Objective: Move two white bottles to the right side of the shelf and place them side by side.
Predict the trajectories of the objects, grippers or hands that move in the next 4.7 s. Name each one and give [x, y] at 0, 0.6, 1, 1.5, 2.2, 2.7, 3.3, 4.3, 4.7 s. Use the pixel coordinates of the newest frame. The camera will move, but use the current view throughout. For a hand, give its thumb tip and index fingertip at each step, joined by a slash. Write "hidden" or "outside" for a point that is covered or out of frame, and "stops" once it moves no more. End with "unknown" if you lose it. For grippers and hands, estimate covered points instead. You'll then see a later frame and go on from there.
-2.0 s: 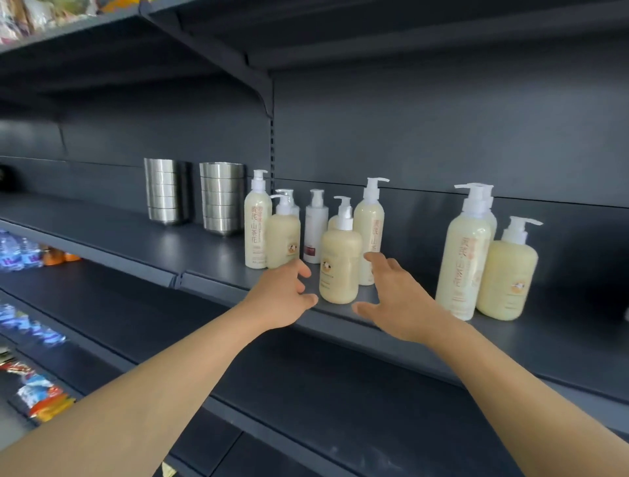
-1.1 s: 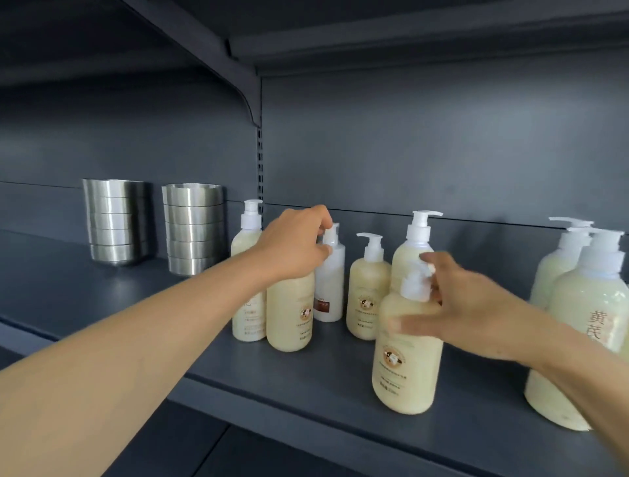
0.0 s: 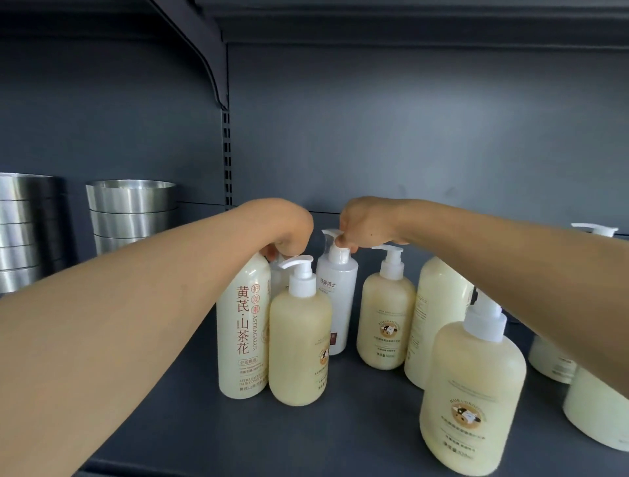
white pump bottle with red label: [337, 297] [383, 370] [385, 373] [381, 374] [554, 444] outside outside outside outside
white pump bottle with red label: [278, 275] [327, 290] [344, 321] [344, 331] [377, 349] outside outside outside outside
left hand: [278, 247]/[276, 255] [312, 241]/[315, 239] [350, 256]/[349, 256] [356, 306]/[357, 269] [396, 316]/[394, 260] outside outside outside outside
right hand: [337, 240]/[351, 252] [388, 275]/[400, 279] [372, 323]/[385, 279] [347, 354]/[387, 267] [516, 410]/[561, 283] outside outside outside outside

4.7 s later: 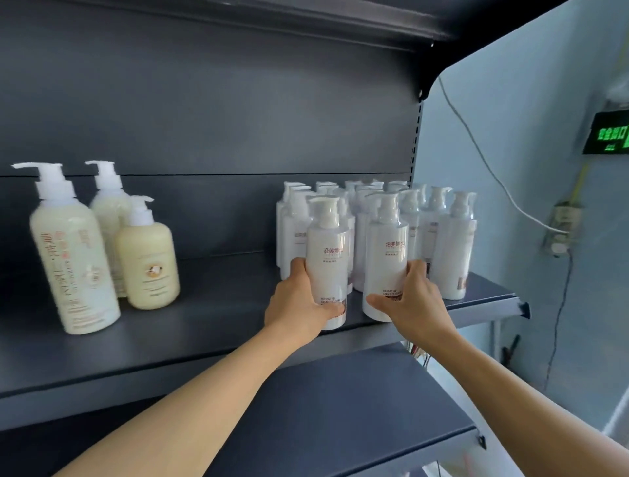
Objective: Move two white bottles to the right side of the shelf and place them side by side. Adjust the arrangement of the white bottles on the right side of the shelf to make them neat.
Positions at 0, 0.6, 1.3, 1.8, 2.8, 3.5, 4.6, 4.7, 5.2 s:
white pump bottle with red label: [385, 261] [408, 255] [412, 255] [418, 255] [430, 257] stops
white pump bottle with red label: [327, 264] [378, 256] [382, 256] [381, 258] [391, 261] stops
white pump bottle with red label: [297, 236] [297, 236] [297, 236] [297, 236] [301, 252] [307, 268] [297, 286] stops
white pump bottle with red label: [339, 240] [339, 240] [339, 240] [339, 240] [338, 248] [351, 264] [349, 272] stops
white pump bottle with red label: hidden hidden hidden hidden hidden [326, 197] [331, 219] [332, 219] [335, 214]
left hand: [347, 305]/[316, 267] [402, 290]/[370, 262] [403, 299]/[374, 271] [392, 296]/[368, 264] [312, 244]/[299, 213] [321, 255]/[307, 223] [303, 195]/[303, 196] [304, 194]/[303, 196] [305, 199]/[304, 204]
right hand: [369, 293]/[399, 277] [406, 284]/[431, 271] [418, 284]/[443, 273] [430, 268]/[445, 242] [343, 203]/[326, 208] [350, 213]/[335, 217] [331, 191]/[330, 196] [331, 191]/[329, 195] [337, 198]/[336, 205]

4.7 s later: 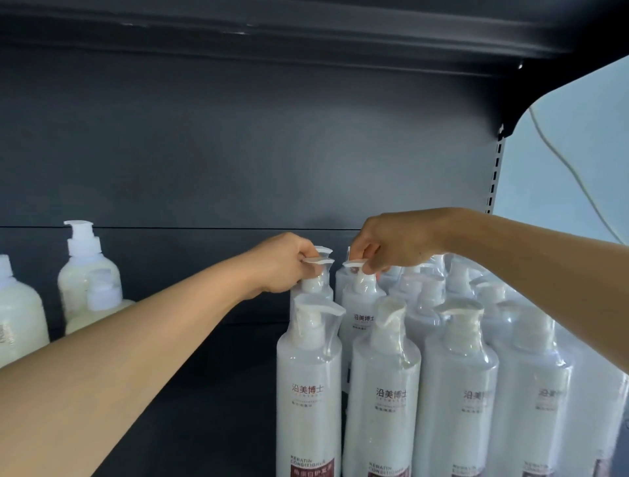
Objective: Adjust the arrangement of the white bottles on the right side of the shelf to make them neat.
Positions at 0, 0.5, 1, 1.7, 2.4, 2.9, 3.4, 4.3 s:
white pump bottle with red label: [309, 396] [309, 396] [309, 396] [309, 396] [309, 396] [309, 396] [312, 380] [315, 385]
white pump bottle with red label: [320, 256] [320, 256] [320, 256] [308, 274] [314, 271] [319, 265] stops
white pump bottle with red label: [346, 278] [346, 278] [346, 278] [353, 279] [360, 275] [367, 265] stops
left hand: [324, 270]/[322, 273] [321, 283]/[320, 289] [320, 243]/[326, 240] [313, 257]/[318, 259] [318, 267]/[323, 268] [320, 259]/[318, 246] [319, 414]/[298, 338] [321, 428]/[303, 354]
right hand: [362, 269]/[360, 271] [369, 286]/[366, 296] [370, 237]/[357, 243] [357, 261]/[346, 263] [362, 270]/[350, 270] [367, 248]/[347, 248] [389, 325]/[357, 308] [406, 302]/[368, 268]

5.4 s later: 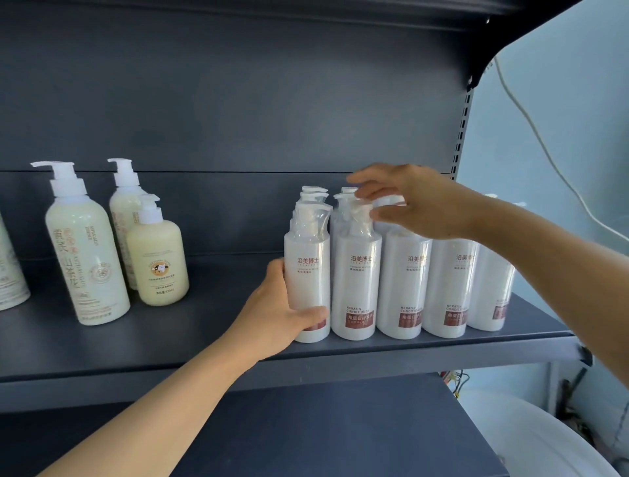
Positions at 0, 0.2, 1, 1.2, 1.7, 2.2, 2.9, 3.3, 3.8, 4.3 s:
white pump bottle with red label: [451, 278] [451, 278] [447, 272] [447, 272] [445, 269] [446, 270] [446, 270] [431, 267] [421, 262] [424, 263]
white pump bottle with red label: [404, 277] [404, 277] [390, 269] [389, 268] [383, 265] stops
left hand: [328, 308]/[303, 258] [329, 287]/[284, 214] [386, 336]/[411, 291] [386, 333]/[409, 289] [383, 330]/[408, 288] [386, 320]/[417, 282] [396, 320]/[446, 292] [384, 332]/[407, 283] [384, 330]/[403, 285] [378, 323]/[405, 276]
right hand: [367, 215]/[346, 183] [414, 205]/[409, 161] [442, 321]/[470, 303] [442, 318]/[470, 306] [440, 314]/[469, 303] [500, 308]/[525, 282] [482, 318]/[512, 286] [445, 316]/[467, 299] [443, 315]/[465, 306] [447, 318]/[469, 302]

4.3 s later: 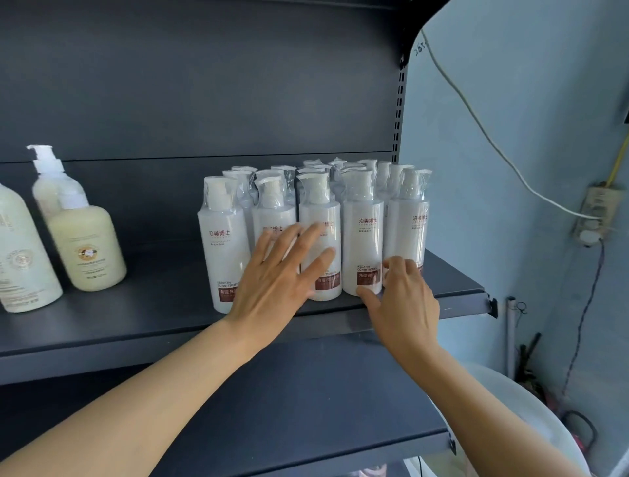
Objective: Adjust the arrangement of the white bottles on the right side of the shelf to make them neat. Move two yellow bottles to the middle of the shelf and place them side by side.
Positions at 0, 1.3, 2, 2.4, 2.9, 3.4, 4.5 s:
tall pale yellow pump bottle: [22, 246] [22, 246] [22, 246] [22, 246] [22, 246] [7, 241] outside
short yellow pump bottle: [87, 244] [87, 244] [87, 244] [87, 244] [87, 244] [87, 244] [42, 253]
left hand: [303, 292]/[320, 245] [243, 294]/[203, 221] [239, 293]/[205, 230] [224, 295]/[196, 234] [48, 300]/[28, 247] [5, 274]/outside outside
right hand: [362, 282]/[384, 267] [285, 288]/[301, 255] [287, 291]/[295, 260] [256, 304]/[269, 258] [97, 308]/[104, 252] [53, 263]/[98, 204] [40, 261]/[88, 227]

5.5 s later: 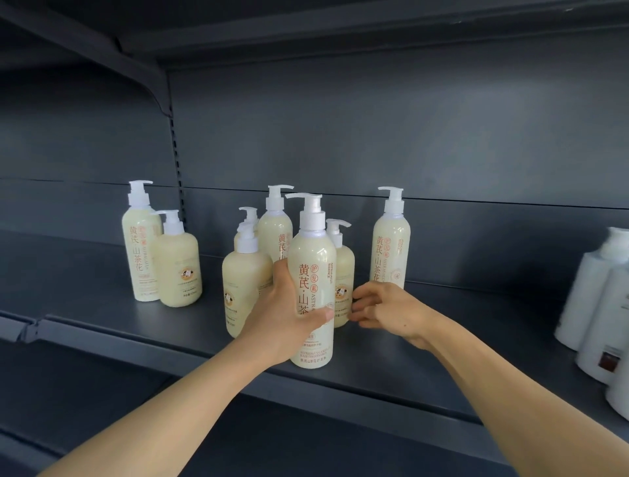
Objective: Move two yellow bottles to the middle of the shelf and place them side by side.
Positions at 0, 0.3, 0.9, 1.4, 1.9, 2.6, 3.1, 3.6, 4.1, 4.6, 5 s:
tall pale yellow pump bottle: [312, 289] [311, 289] [357, 288] [414, 282] [417, 278] [422, 276] [426, 257] stops
tall pale yellow pump bottle: [390, 248] [390, 248] [406, 262] [465, 284] [467, 284] [469, 283] [473, 278] [473, 278] [473, 278] hidden hidden
short yellow pump bottle: [341, 280] [325, 278] stops
tall pale yellow pump bottle: [142, 247] [142, 247] [142, 247] [142, 247] [142, 247] [142, 247] [142, 247] [142, 247] [142, 247] [154, 251] [150, 251]
tall pale yellow pump bottle: [276, 236] [276, 236] [276, 236] [276, 236] [276, 236] [276, 236] [276, 236] [276, 236] [276, 236] [271, 248] [234, 247]
left hand: [332, 305]/[302, 262] [333, 305]/[303, 263] [378, 306]/[350, 259] [437, 302]/[406, 264] [423, 323]/[404, 277] [428, 323]/[410, 277] [425, 325]/[397, 275] [264, 322]/[261, 295] [168, 264]/[170, 244] [147, 205]/[136, 178] [142, 199]/[139, 196]
right hand: [362, 315]/[349, 298] [394, 279]/[389, 265] [393, 272]/[408, 257] [460, 301]/[460, 277] [456, 329]/[473, 297] [459, 326]/[475, 297] [464, 322]/[501, 286] [315, 317]/[334, 273] [256, 209]/[281, 177] [265, 195]/[269, 189] [222, 180]/[236, 172]

